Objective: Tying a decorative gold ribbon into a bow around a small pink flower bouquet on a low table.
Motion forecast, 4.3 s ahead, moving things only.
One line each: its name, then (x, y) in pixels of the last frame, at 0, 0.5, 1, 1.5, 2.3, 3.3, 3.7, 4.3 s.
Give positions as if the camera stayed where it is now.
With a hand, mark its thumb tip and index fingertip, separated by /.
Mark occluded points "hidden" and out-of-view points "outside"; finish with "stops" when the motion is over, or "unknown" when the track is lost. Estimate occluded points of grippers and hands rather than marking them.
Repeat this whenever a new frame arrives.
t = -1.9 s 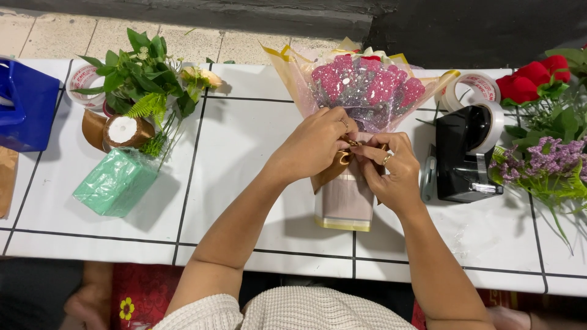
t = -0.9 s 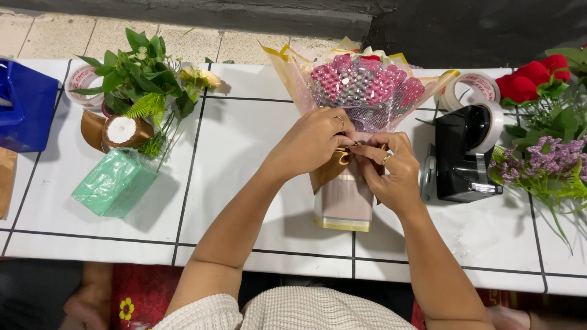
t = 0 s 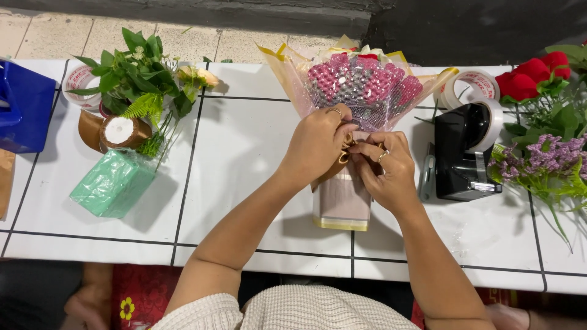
left hand: (358, 127)/(347, 126) (337, 136)/(344, 129) (332, 125)/(344, 130) (345, 139)/(349, 126) (341, 141)/(343, 125) (360, 146)/(327, 154) (347, 141)/(333, 142) (342, 133)/(323, 153)
right hand: (354, 151)/(351, 148) (355, 155)/(358, 143) (354, 158)/(353, 143) (356, 147)/(354, 145) (348, 151)/(356, 147) (382, 133)/(381, 139) (372, 142)/(377, 156) (374, 141)/(379, 156)

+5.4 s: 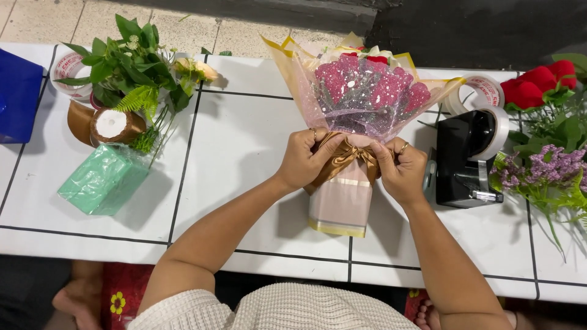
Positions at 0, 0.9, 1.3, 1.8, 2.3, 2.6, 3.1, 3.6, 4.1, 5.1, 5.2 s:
gold satin ribbon: (350, 154) (356, 152) (354, 153) (362, 152) (355, 153) (347, 153) stops
left hand: (342, 135)/(322, 160) (323, 126)/(315, 158) (330, 127)/(320, 154) (351, 154)/(349, 144) (346, 138)/(335, 134) (348, 136)/(339, 143) (348, 135)/(342, 139) (349, 134)/(342, 140) (343, 130)/(336, 134) (338, 144)/(348, 142) (342, 146)/(348, 139)
right hand: (375, 141)/(380, 163) (408, 132)/(389, 163) (382, 150)/(388, 171) (390, 143)/(396, 137) (373, 151)/(370, 145) (368, 154)/(361, 143) (368, 156)/(360, 146) (368, 156)/(362, 148) (369, 156)/(359, 146) (359, 157)/(358, 144) (358, 156)/(357, 144)

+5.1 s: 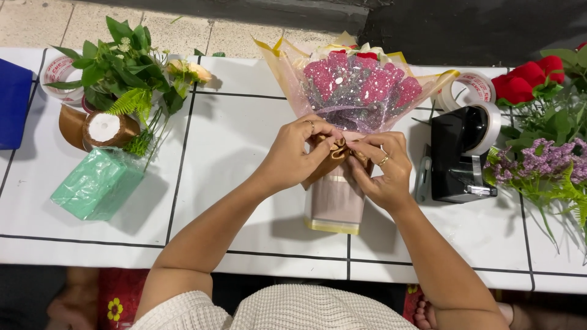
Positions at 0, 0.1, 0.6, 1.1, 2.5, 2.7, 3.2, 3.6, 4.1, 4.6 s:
gold satin ribbon: (337, 153) (337, 154) (336, 155) (335, 154) (346, 150) stops
left hand: (329, 143)/(338, 140) (333, 145)/(338, 138) (336, 144)/(339, 133) (335, 139)/(337, 126) (323, 155)/(343, 125) (320, 155)/(335, 126) (335, 163)/(318, 135) (334, 135)/(313, 158) stops
right hand: (350, 155)/(349, 143) (349, 155)/(348, 143) (350, 150)/(348, 148) (349, 151)/(346, 150) (371, 143)/(380, 149) (377, 140)/(386, 145) (381, 136)/(379, 152) (367, 145)/(378, 164) (367, 148)/(379, 173) (370, 147)/(381, 172)

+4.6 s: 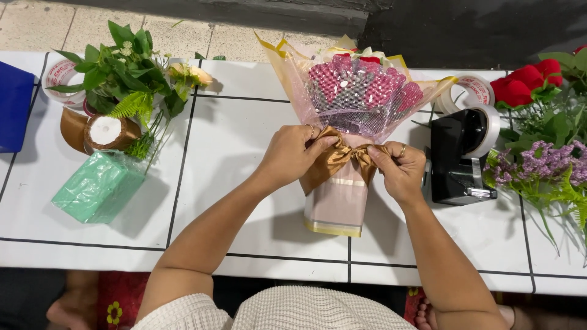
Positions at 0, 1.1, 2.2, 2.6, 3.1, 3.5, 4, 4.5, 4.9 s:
gold satin ribbon: (348, 154) (363, 156) (364, 157) (365, 157) (352, 152) stops
left hand: (330, 138)/(312, 159) (349, 151)/(354, 151) (351, 152)/(355, 150) (349, 152)/(353, 149) (343, 135)/(332, 122) (336, 137)/(319, 147) (332, 127)/(317, 150) (340, 148)/(319, 156) (335, 140)/(315, 155)
right hand: (370, 148)/(382, 173) (372, 148)/(379, 161) (373, 146)/(380, 168) (385, 141)/(383, 163) (367, 149)/(375, 166) (377, 143)/(378, 165) (384, 142)/(378, 167) (376, 147)/(377, 166) (371, 148)/(375, 172)

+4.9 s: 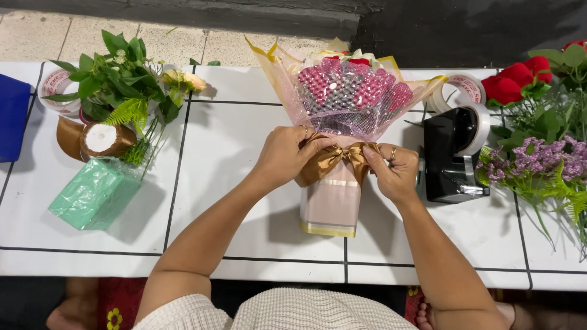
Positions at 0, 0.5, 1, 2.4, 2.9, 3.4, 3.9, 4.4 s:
left hand: (328, 140)/(310, 156) (326, 136)/(310, 155) (301, 107)/(292, 151) (283, 59)/(284, 58) (274, 59)/(274, 61) (274, 56)/(276, 62) (283, 60)/(281, 63) (277, 47)/(274, 48)
right hand: (365, 147)/(369, 171) (364, 149)/(371, 175) (409, 135)/(384, 162) (406, 68)/(405, 57) (406, 63)/(413, 53) (441, 79)/(433, 56) (429, 83)/(430, 66) (443, 78)/(437, 66)

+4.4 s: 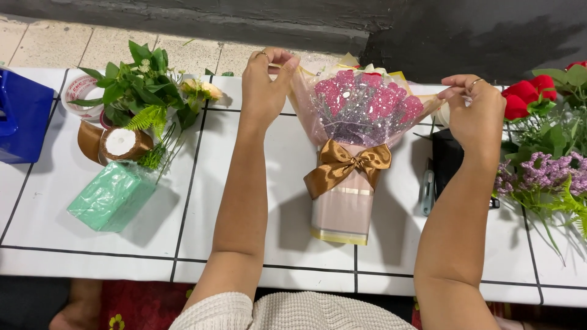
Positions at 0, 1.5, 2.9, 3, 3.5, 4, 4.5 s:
left hand: (295, 62)/(291, 63) (307, 53)/(305, 67) (303, 77)/(287, 54) (306, 91)/(290, 65) (336, 151)/(327, 144) (337, 151)/(331, 155) (335, 152)/(331, 159)
right hand: (453, 95)/(446, 83) (439, 87)/(438, 79) (417, 117)/(424, 108) (404, 130)/(408, 124) (378, 150)/(378, 164) (380, 154)/(380, 173) (383, 154)/(383, 175)

